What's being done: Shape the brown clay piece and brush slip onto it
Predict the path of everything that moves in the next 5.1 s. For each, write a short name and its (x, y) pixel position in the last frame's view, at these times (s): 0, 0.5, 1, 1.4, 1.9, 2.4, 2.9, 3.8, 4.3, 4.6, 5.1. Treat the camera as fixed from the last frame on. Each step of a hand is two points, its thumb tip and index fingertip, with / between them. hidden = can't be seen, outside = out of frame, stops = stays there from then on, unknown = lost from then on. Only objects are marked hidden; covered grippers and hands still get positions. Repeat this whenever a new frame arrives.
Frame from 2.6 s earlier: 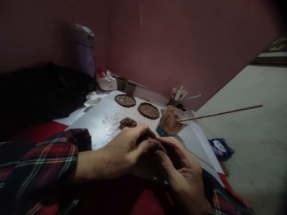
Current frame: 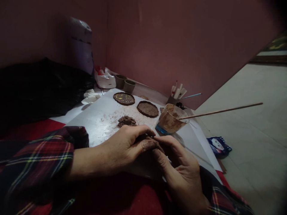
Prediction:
flattened brown clay piece: (155, 144) (155, 144) (155, 144) (155, 145) (154, 145) (154, 145) (154, 145) (152, 145) (152, 142) (151, 129) (151, 132)
left hand: (156, 141)/(161, 143) (157, 141)/(161, 144) (156, 142)/(161, 144) (156, 142)/(161, 145) (156, 142)/(161, 145) (156, 142)/(161, 144) (156, 143)/(160, 145) (155, 140)/(162, 138) (151, 157)/(161, 131) (154, 140)/(155, 122) (150, 135)/(155, 129)
right hand: (154, 151)/(153, 142) (154, 151)/(153, 142) (155, 151)/(152, 143) (155, 151)/(153, 143) (155, 151)/(152, 143) (154, 151)/(152, 142) (155, 152)/(153, 143) (156, 152)/(153, 142) (160, 139)/(159, 133) (162, 123)/(154, 121) (151, 143)/(155, 123)

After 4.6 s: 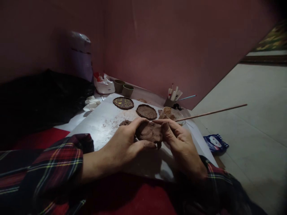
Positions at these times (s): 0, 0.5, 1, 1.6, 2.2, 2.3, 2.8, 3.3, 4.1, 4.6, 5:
flattened brown clay piece: (150, 133) (151, 136) (149, 141) (154, 136) (150, 143) (150, 142) (156, 138) (156, 144) (153, 144) (148, 140) (150, 141)
left hand: (154, 143)/(154, 126) (150, 138)/(154, 132) (149, 138)/(148, 143) (155, 145)/(155, 127) (153, 142)/(151, 144) (151, 141)/(151, 143) (156, 129)/(159, 127) (162, 150)/(162, 133) (162, 154)/(163, 144) (155, 147)/(157, 143) (158, 142)/(162, 142)
right hand: (160, 127)/(153, 125) (151, 145)/(154, 126) (152, 142)/(150, 138) (164, 129)/(159, 130) (155, 144)/(151, 139) (155, 144)/(150, 138) (166, 136)/(162, 133) (162, 146)/(159, 138) (161, 149)/(156, 137) (158, 150)/(152, 135) (161, 143)/(155, 137)

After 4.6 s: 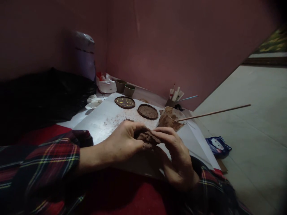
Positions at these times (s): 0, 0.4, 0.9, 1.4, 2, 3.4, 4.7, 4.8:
flattened brown clay piece: (148, 139) (151, 140) (153, 144) (151, 141) (153, 139) (152, 141) (156, 136) (155, 135)
left hand: (155, 146)/(158, 142) (159, 141)/(163, 141) (163, 146)/(163, 145) (158, 146)/(158, 147) (153, 142)/(163, 134) (153, 144)/(157, 133) (154, 134)/(158, 129) (157, 137)/(158, 129)
right hand: (159, 150)/(152, 134) (162, 142)/(156, 136) (163, 145)/(158, 138) (160, 144)/(155, 137) (152, 144)/(155, 131) (154, 140)/(154, 133) (154, 141)/(154, 128) (156, 140)/(154, 126)

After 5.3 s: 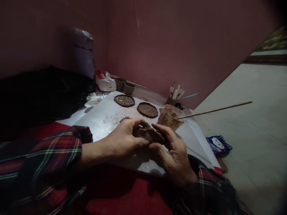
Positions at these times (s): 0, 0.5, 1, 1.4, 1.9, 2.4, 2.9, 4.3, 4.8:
left hand: (154, 144)/(155, 133) (153, 134)/(155, 136) (155, 132)/(156, 137) (151, 129)/(152, 130) (152, 140)/(152, 137) (156, 143)/(162, 132) (153, 142)/(162, 132) (153, 143)/(153, 143) (153, 143)/(153, 142)
right hand: (152, 141)/(152, 126) (153, 138)/(151, 130) (156, 135)/(151, 131) (151, 140)/(150, 131) (153, 140)/(151, 131) (156, 137)/(152, 131) (157, 136)/(154, 131) (154, 140)/(151, 134) (154, 140)/(151, 134)

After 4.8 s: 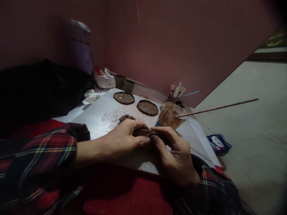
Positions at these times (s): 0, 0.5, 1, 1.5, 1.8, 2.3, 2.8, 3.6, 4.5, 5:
left hand: (152, 142)/(153, 140) (151, 142)/(152, 141) (151, 141)/(152, 140) (150, 141)/(155, 139) (153, 140)/(157, 139) (151, 138)/(158, 134) (152, 138)/(158, 134) (152, 140)/(158, 136) (152, 140)/(157, 138) (152, 140)/(156, 138)

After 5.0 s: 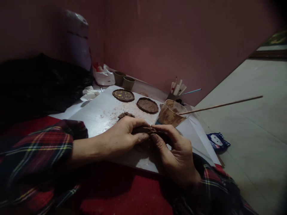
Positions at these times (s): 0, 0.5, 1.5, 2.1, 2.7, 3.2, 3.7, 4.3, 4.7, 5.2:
left hand: (151, 138)/(156, 136) (151, 138)/(157, 135) (152, 138)/(156, 136) (152, 138)/(154, 138) (151, 138)/(157, 135) (151, 138)/(155, 135) (156, 142)/(156, 135) (155, 141)/(154, 137) (157, 136)/(156, 137) (154, 130)/(157, 134)

